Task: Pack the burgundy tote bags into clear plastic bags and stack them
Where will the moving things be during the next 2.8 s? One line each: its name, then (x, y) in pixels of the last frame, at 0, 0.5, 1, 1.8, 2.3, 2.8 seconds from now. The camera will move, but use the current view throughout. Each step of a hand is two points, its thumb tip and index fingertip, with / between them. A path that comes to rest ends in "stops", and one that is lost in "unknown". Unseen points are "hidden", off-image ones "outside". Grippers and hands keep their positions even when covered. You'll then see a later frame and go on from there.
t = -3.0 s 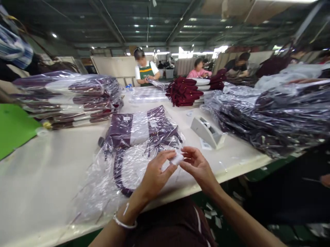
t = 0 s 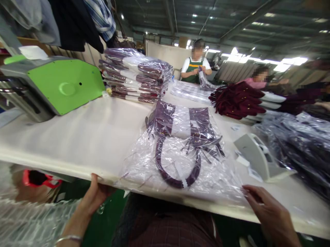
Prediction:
burgundy tote bag in clear plastic bag: (180, 137) (182, 136) (186, 133) (180, 132) stops
left hand: (99, 171)/(111, 172) (125, 184)/(125, 170) (157, 139)/(156, 132) (168, 109)/(166, 105) (164, 107)/(162, 104) (157, 112)/(150, 105)
right hand: (245, 192)/(243, 189) (259, 209)/(261, 206) unknown

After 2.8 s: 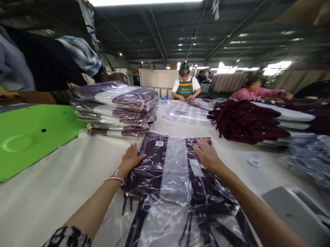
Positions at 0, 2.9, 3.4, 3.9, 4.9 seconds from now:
burgundy tote bag in clear plastic bag: (174, 189) (174, 214) (174, 213) (177, 210) (174, 209)
left hand: (145, 153)/(137, 144) outside outside outside (141, 186)/(143, 178)
right hand: (195, 148)/(196, 142) outside (243, 243)/(234, 214) outside/(241, 234) (162, 199)/(166, 199)

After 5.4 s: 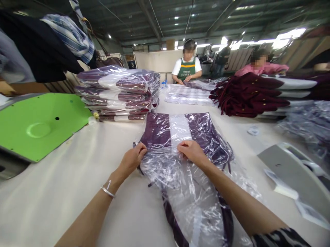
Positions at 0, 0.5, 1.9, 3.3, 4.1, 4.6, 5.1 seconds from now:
burgundy tote bag in clear plastic bag: (185, 156) (185, 159) hidden (187, 164) (185, 161) (187, 161) (188, 166)
strip of clear tape: hidden hidden hidden (232, 168) (180, 155) hidden hidden
right hand: (179, 148)/(178, 149) (175, 147)/(178, 149) outside (236, 168)/(238, 171) (179, 155)/(192, 158) (175, 142)/(178, 131) (173, 148)/(176, 136)

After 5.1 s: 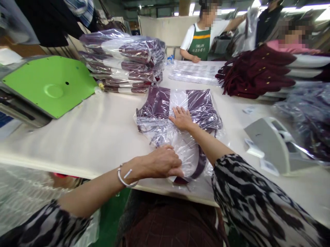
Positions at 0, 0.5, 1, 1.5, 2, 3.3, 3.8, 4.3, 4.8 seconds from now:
burgundy tote bag in clear plastic bag: (179, 128) (180, 131) (177, 133) (177, 134) (177, 136) (159, 132) (163, 127) stops
left hand: (183, 176)/(174, 168) (174, 189)/(179, 179) (174, 189)/(176, 187) (175, 181)/(177, 176) (180, 192)/(182, 190) (130, 170)/(129, 177) (143, 133)/(143, 130) (155, 126)/(154, 127) (156, 124)/(156, 125)
right hand: (169, 117)/(173, 108) (183, 145)/(183, 144) (179, 173)/(179, 172) (183, 183)/(183, 186) (254, 225)/(240, 201) (162, 147)/(160, 148) (159, 133)/(159, 135) (161, 132)/(163, 136) (188, 148)/(189, 145)

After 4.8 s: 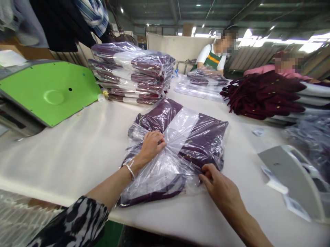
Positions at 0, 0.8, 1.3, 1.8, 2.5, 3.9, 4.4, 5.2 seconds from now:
burgundy tote bag in clear plastic bag: (174, 148) (169, 144) (172, 146) (174, 145) (171, 147) (168, 145) (169, 144) (173, 146)
strip of clear tape: hidden hidden outside (252, 171) (167, 140) hidden hidden hidden
strip of clear tape: hidden hidden hidden hidden hidden hidden outside (170, 171)
right hand: (203, 175)/(203, 171) outside outside unknown

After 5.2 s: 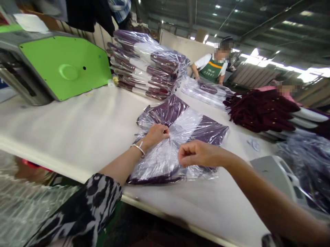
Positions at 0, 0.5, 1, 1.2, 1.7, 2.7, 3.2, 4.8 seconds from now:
burgundy tote bag in clear plastic bag: (176, 139) (174, 140) (175, 139) (174, 138) (173, 139) (174, 133) (172, 132) (170, 141)
strip of clear tape: (179, 155) (167, 130) (170, 126) (169, 130) hidden hidden hidden hidden
left hand: (167, 135)/(167, 134) (165, 131)/(167, 131) (162, 130)/(168, 128) (162, 131)/(168, 128) (155, 120)/(155, 113) (152, 111)/(158, 111) (164, 105)/(166, 102) (156, 116)/(151, 108)
right hand: (182, 163)/(184, 163) (168, 137)/(171, 136) (171, 129)/(174, 121) (166, 133)/(173, 115) (171, 129)/(179, 112) (212, 121)/(218, 119) (222, 118)/(218, 118) (224, 116)/(229, 117)

